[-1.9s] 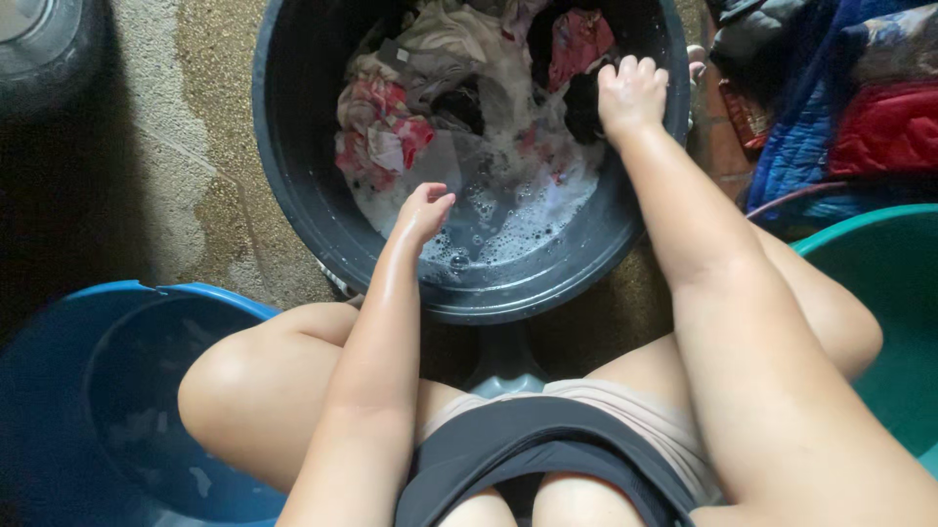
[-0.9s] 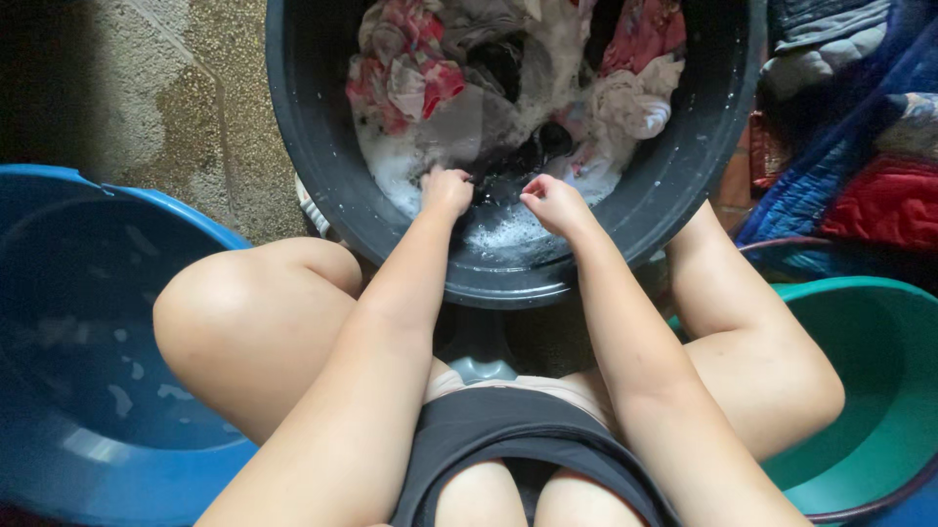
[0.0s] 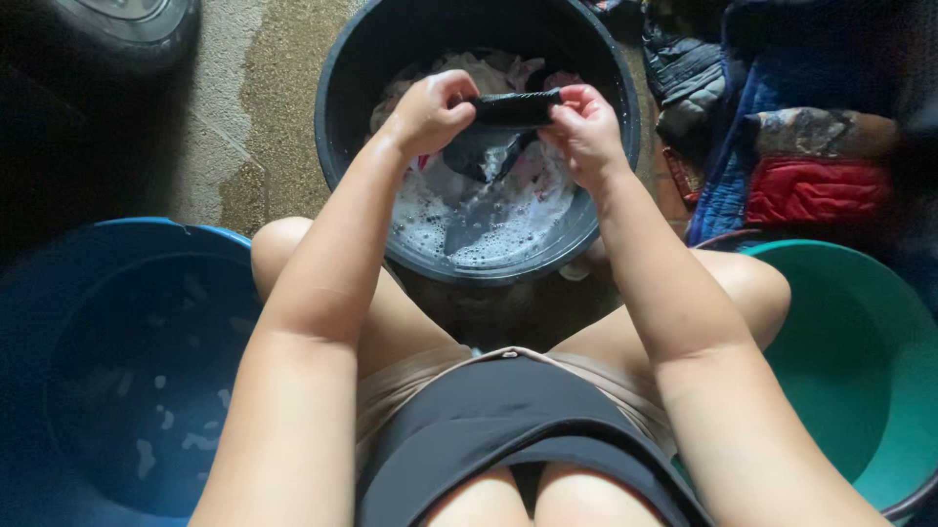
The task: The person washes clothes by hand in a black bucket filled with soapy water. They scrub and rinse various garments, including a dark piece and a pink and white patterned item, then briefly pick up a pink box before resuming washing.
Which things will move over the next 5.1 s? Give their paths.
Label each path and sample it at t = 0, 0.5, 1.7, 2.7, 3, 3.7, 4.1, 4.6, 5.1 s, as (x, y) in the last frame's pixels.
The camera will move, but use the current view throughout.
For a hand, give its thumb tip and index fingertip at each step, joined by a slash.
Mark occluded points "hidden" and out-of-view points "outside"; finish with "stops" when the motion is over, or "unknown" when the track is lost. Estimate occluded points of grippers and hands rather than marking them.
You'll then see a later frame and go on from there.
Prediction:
small black garment: (506, 117) (508, 156) (499, 218) (487, 236) (491, 226) (502, 163) (512, 164) (515, 173) (491, 229)
left hand: (474, 113)/(475, 106) (479, 114)/(514, 145) (484, 175)/(501, 178) (471, 169)/(485, 177) (477, 166)/(491, 174) (495, 149)/(499, 140) (494, 166)/(504, 178) (485, 155)/(487, 172) (476, 183)/(489, 190)
right hand: (551, 107)/(557, 97) (513, 149)/(521, 86) (465, 176)/(477, 186) (472, 168)/(475, 179) (455, 183)/(466, 193) (526, 173)/(498, 184) (514, 155)/(513, 139) (499, 172)/(497, 178) (468, 167)/(474, 181)

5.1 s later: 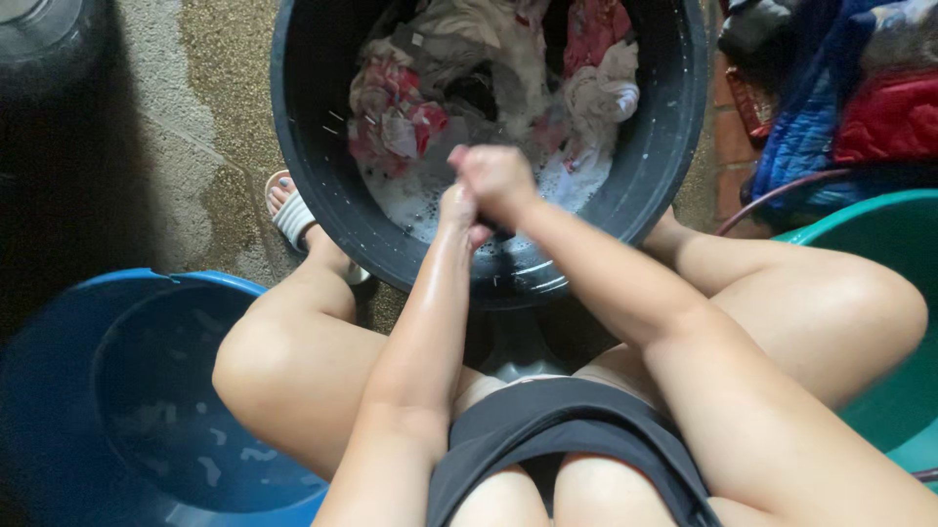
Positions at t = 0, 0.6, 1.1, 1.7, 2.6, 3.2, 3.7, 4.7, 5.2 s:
small black garment: (494, 220) (469, 189) (491, 183) (495, 193) (493, 207) (500, 169) (498, 160) (489, 172) (502, 187)
left hand: (469, 172)/(485, 175) (439, 165)/(451, 170) (463, 146)/(464, 154) (464, 157)/(482, 157) (476, 161)/(489, 175) (464, 136)/(480, 165) (469, 143)/(479, 146) (471, 160)/(493, 165) (473, 175)/(465, 195)
right hand: (454, 165)/(464, 176) (521, 185)/(519, 203) (505, 155)/(505, 160) (470, 190)/(477, 187) (470, 129)/(475, 149) (503, 103)/(499, 121) (520, 180)/(506, 139) (461, 194)/(456, 189) (542, 180)/(548, 166)

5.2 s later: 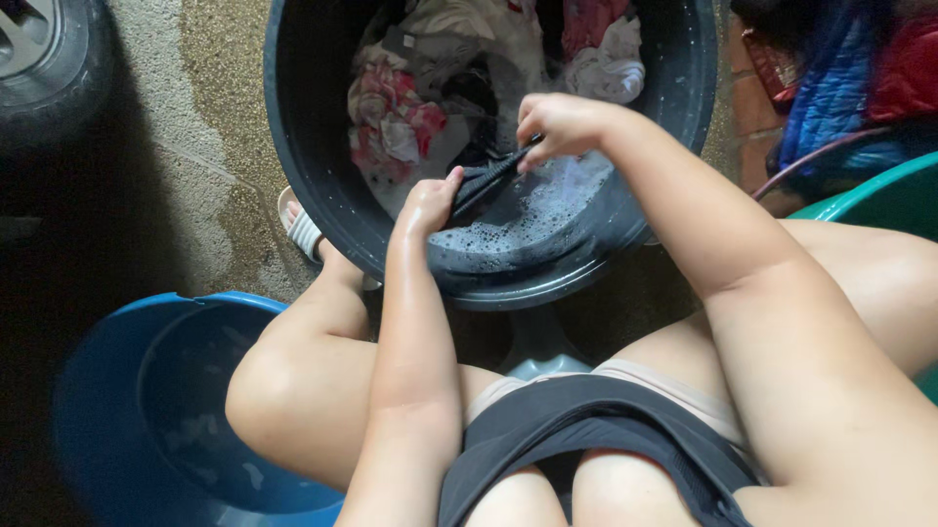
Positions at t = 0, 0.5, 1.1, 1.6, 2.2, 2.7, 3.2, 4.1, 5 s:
small black garment: (484, 181) (487, 203) (473, 207) (563, 147) (582, 140) stops
white underwear with pink trim: (409, 135) (409, 135) (409, 135) (409, 135) (409, 135) (377, 144) (406, 128) (528, 164) (467, 210)
left hand: (458, 172)/(454, 193) (450, 154)/(478, 161) (443, 158)/(475, 170) (465, 195)/(461, 197) (421, 208)/(423, 211) (404, 213)/(403, 208) (399, 176)/(365, 149) (466, 186)/(458, 179) (458, 171)/(451, 167)
right hand: (524, 170)/(530, 154) (442, 147)/(453, 161) (450, 188)/(446, 184) (532, 98)/(532, 84) (423, 150)/(408, 135) (373, 171)/(377, 141) (416, 145)/(398, 86) (559, 112)/(564, 98) (477, 214)/(462, 211)

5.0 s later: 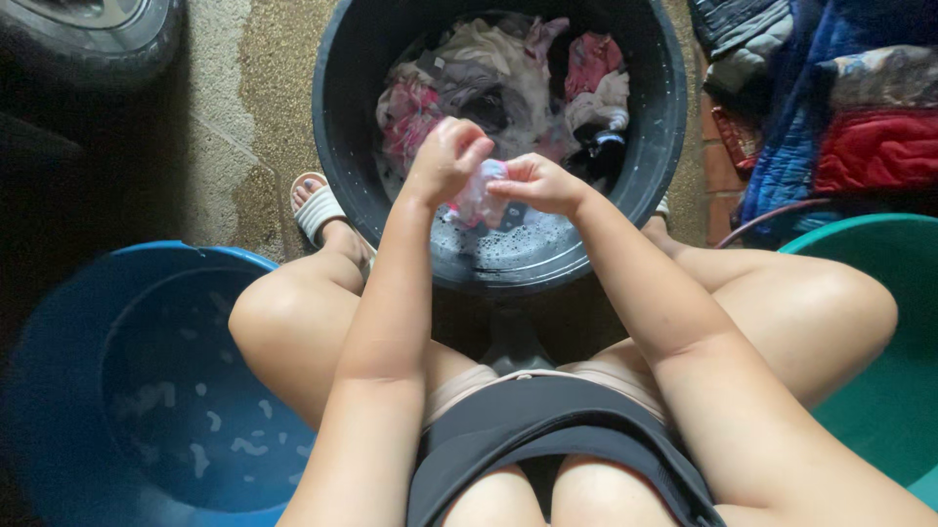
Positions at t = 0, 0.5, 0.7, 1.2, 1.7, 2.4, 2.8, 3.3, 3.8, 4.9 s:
white underwear with pink trim: (481, 193) (491, 155) (497, 159) (466, 197) (487, 182) (497, 193) (497, 127) (503, 175) (493, 126) (512, 130)
left hand: (488, 145)/(480, 141) (497, 173)/(503, 161) (443, 152)/(476, 133) (431, 176)/(444, 176) (471, 161)/(471, 167) (490, 152)/(499, 159) (513, 127)/(527, 143) (513, 124)/(516, 133) (481, 110)/(499, 124) (472, 99)/(505, 107)
right hand: (495, 191)/(481, 187) (511, 174)/(485, 118) (525, 152)/(515, 132) (516, 190)/(518, 199) (514, 160)/(508, 169) (481, 151)/(480, 159) (504, 98)/(491, 108) (498, 119)/(492, 132) (471, 131)/(481, 145) (535, 46)/(522, 75)

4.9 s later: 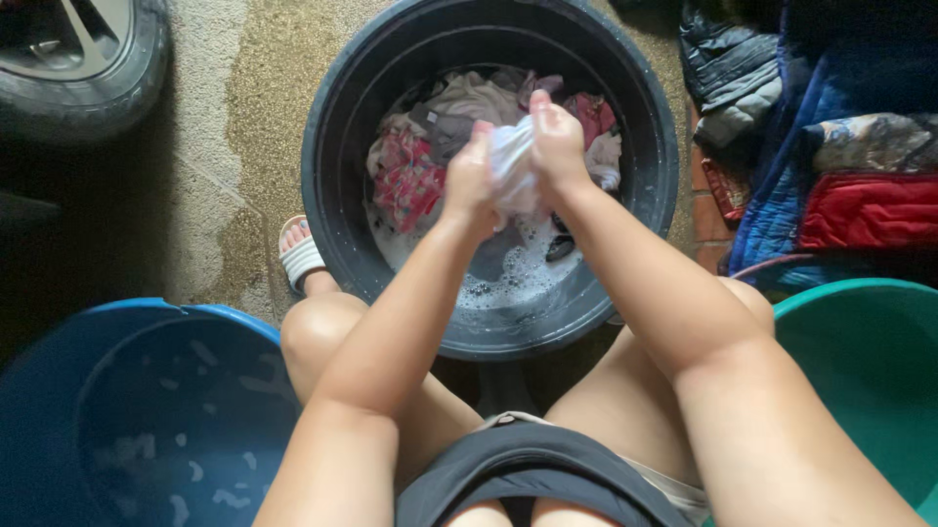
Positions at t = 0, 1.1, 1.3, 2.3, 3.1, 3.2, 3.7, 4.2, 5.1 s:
white underwear with pink trim: (513, 165) (416, 216) (416, 215) (489, 192) (524, 225) (540, 217) (537, 207) (480, 201) (490, 210)
left hand: (478, 136)/(509, 145) (384, 183)/(427, 196) (405, 186)/(431, 199) (496, 156)/(521, 179) (491, 193)/(503, 149) (504, 203)/(522, 173) (539, 196)/(546, 185) (432, 163)/(469, 175) (451, 177)/(502, 183)
right hand: (539, 91)/(526, 117) (509, 254)/(506, 260) (490, 235)/(479, 245) (475, 198)/(481, 201) (512, 173)/(514, 177) (512, 178)/(516, 184) (529, 180)/(536, 158) (506, 181)/(494, 188) (520, 137)/(526, 150)

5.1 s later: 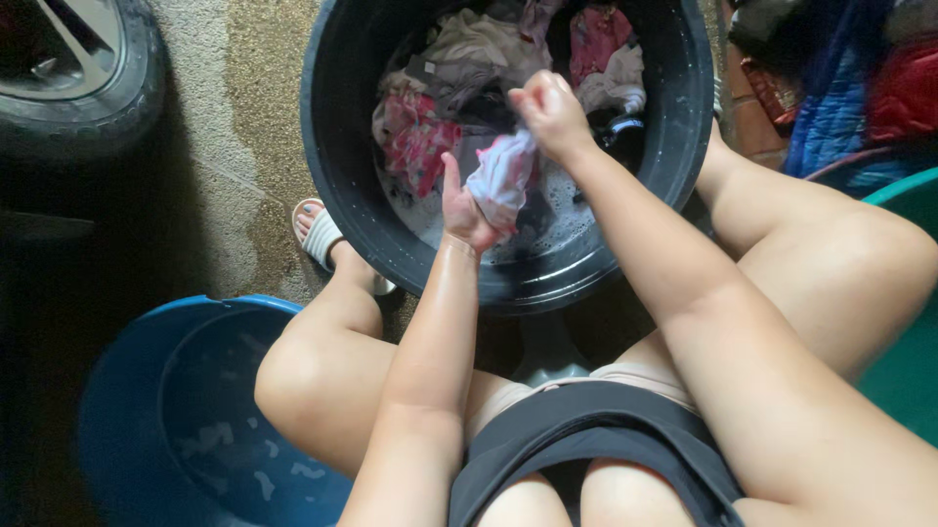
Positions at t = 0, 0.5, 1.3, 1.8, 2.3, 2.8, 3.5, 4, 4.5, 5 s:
white underwear with pink trim: (501, 179) (474, 180) (491, 199) (497, 190) (467, 150) (494, 183) (504, 204) (501, 193) (498, 187) (504, 196)
left hand: (453, 154)/(507, 148) (429, 137)/(443, 123) (491, 162)/(506, 174) (496, 143)/(498, 138) (461, 165)/(483, 159) (479, 153)/(477, 147) (486, 171)/(506, 165) (467, 158)/(504, 160) (456, 177)/(464, 189) (489, 161)/(503, 160)
right hand: (517, 94)/(527, 106) (515, 197)/(499, 180) (475, 149)/(484, 167) (523, 193)/(503, 202) (486, 173)/(473, 134) (510, 202)/(500, 192) (464, 167)/(465, 174) (485, 129)/(484, 152) (555, 199)/(538, 166) (466, 154)/(471, 168)

